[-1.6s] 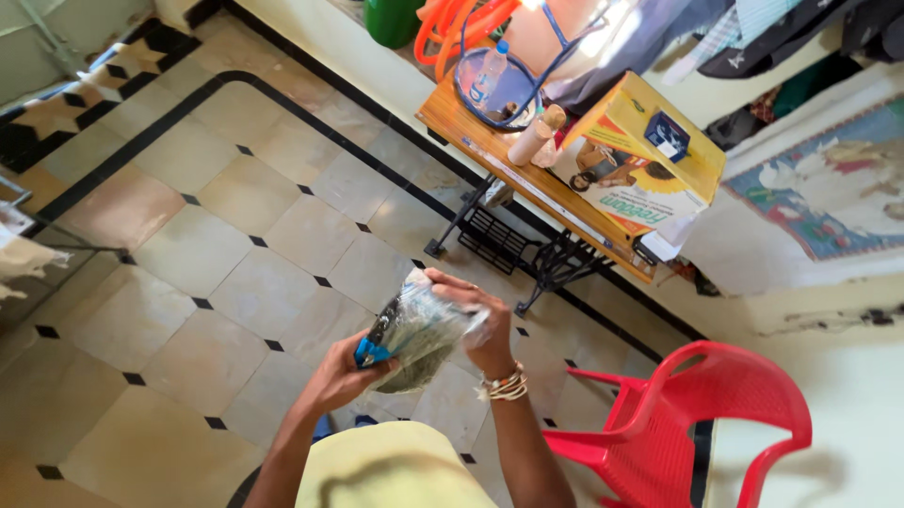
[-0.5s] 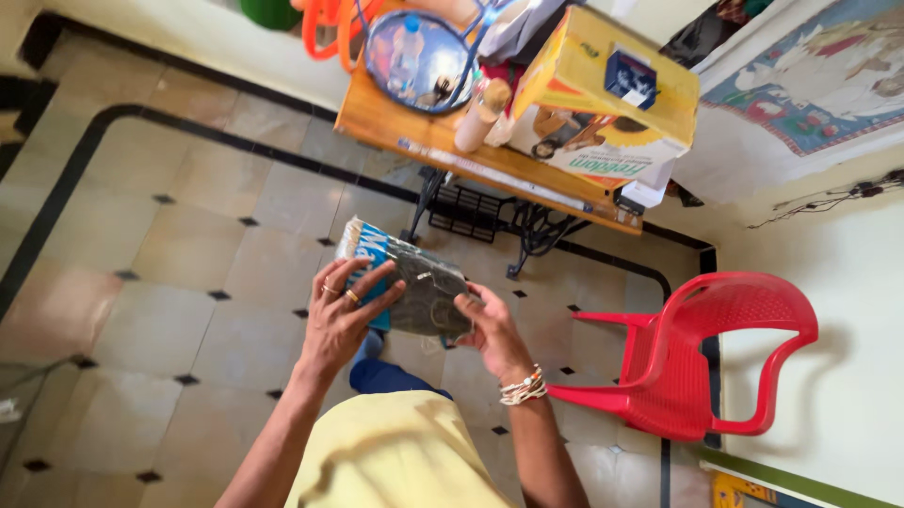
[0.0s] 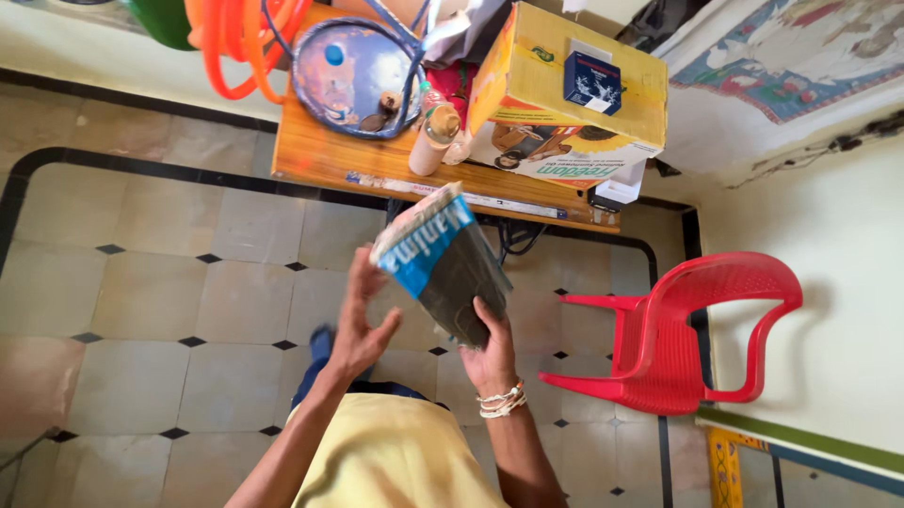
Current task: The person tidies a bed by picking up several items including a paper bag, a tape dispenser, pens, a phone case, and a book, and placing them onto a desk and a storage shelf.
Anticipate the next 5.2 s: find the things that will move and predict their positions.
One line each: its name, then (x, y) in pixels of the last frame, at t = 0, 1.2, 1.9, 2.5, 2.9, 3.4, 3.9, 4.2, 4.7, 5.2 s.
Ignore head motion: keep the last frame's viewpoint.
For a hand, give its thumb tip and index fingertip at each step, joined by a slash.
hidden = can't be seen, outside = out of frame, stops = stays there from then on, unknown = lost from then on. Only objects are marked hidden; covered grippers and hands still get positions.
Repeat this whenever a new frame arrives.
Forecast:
blue and black plastic-wrapped packet: (444, 265) (537, 58) (561, 36) (544, 44) (549, 48) (549, 48) hidden hidden hidden hidden
left hand: (399, 310)/(366, 251) (521, 109)/(512, 97) (548, 57)/(520, 12) (532, 71)/(521, 37) (531, 138)/(535, 94) (549, 206)/(557, 199) (607, 347)/(618, 348) (622, 460)/(628, 464) outside outside
right hand: (475, 304)/(470, 283) (540, 141)/(554, 123) (553, 96)/(566, 72) (533, 94)/(545, 53) (535, 141)/(561, 103) (542, 248)/(563, 234) (566, 377)/(584, 378) (570, 484)/(580, 493) outside outside

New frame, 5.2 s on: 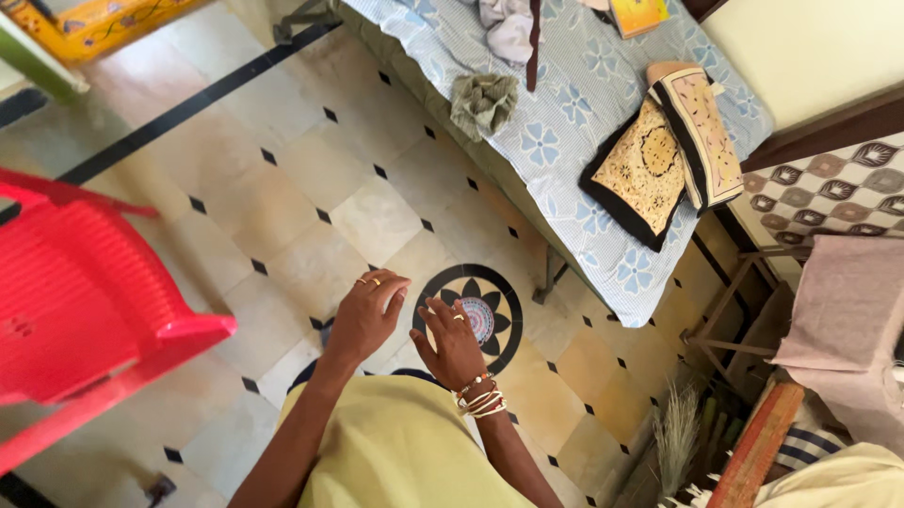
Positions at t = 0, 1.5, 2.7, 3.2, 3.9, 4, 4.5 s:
left hand: (403, 291)/(405, 283) (494, 61)/(496, 57) outside outside (530, 17)/(530, 17) (516, 30)/(516, 30) (488, 53)/(493, 49)
right hand: (415, 333)/(422, 309) (505, 108)/(514, 100) (551, 7)/(560, 10) (588, 10)/(594, 13) (586, 43)/(588, 47) (586, 43)/(589, 45) (628, 46)/(608, 58)

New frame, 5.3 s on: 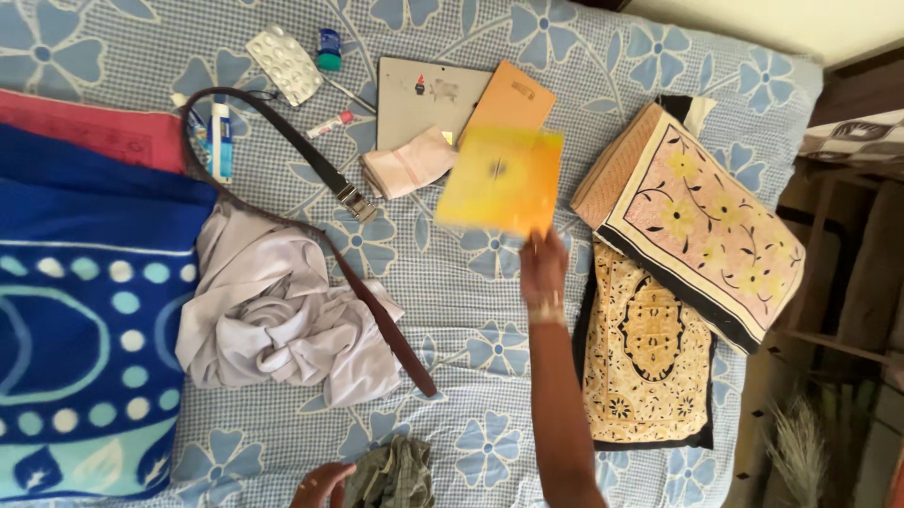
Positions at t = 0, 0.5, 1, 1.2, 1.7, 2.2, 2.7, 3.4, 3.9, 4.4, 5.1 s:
yellow Reasoning book: (500, 179) (413, 439) outside outside outside outside outside outside outside outside outside
left hand: (354, 476)/(358, 457) (353, 468)/(378, 471) outside/(299, 483) outside outside outside outside outside outside outside outside
right hand: (535, 236)/(538, 228) (463, 472)/(455, 449) outside outside outside outside outside outside outside outside outside

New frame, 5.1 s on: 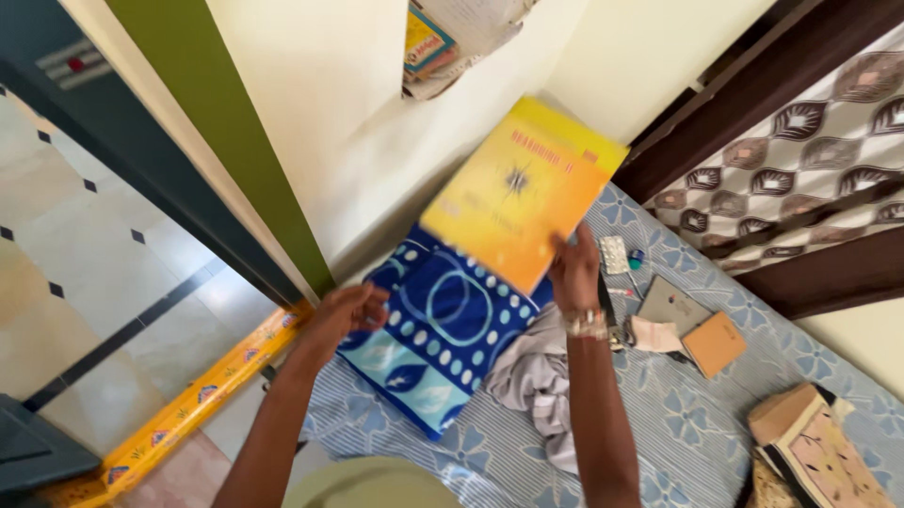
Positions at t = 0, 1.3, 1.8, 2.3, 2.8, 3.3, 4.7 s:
yellow Reasoning book: (523, 192) (435, 16) hidden hidden hidden hidden hidden
right hand: (555, 235)/(561, 205) (445, 44)/(450, 42) (508, 339)/(513, 326) (520, 454)/(522, 449) outside outside outside

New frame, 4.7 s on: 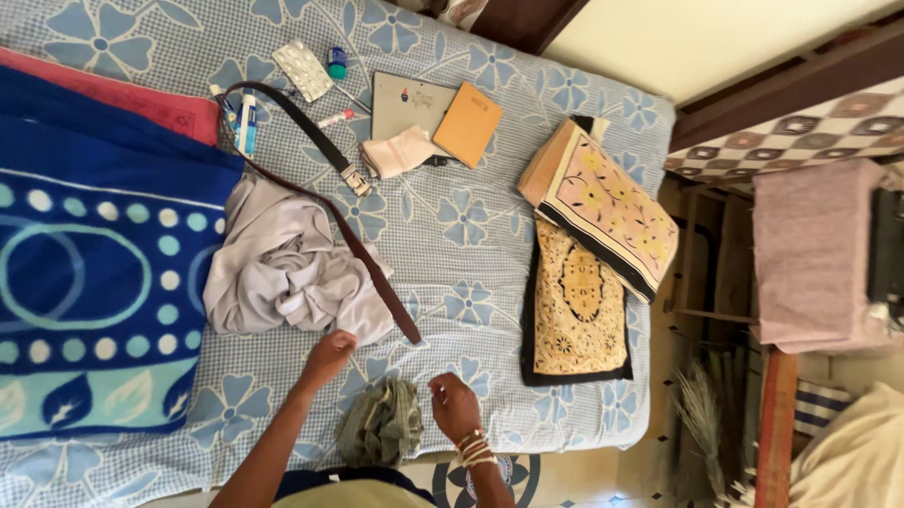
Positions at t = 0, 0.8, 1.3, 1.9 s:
small orange notebook: (468, 124) (468, 124) (468, 124) (466, 237)
left hand: (361, 339)/(361, 335) (314, 338)/(314, 306) (304, 345)/(313, 310) (319, 317)/(322, 296)
right hand: (438, 390)/(432, 384) (461, 179)/(460, 177) (472, 155)/(469, 161) (481, 292)/(476, 284)

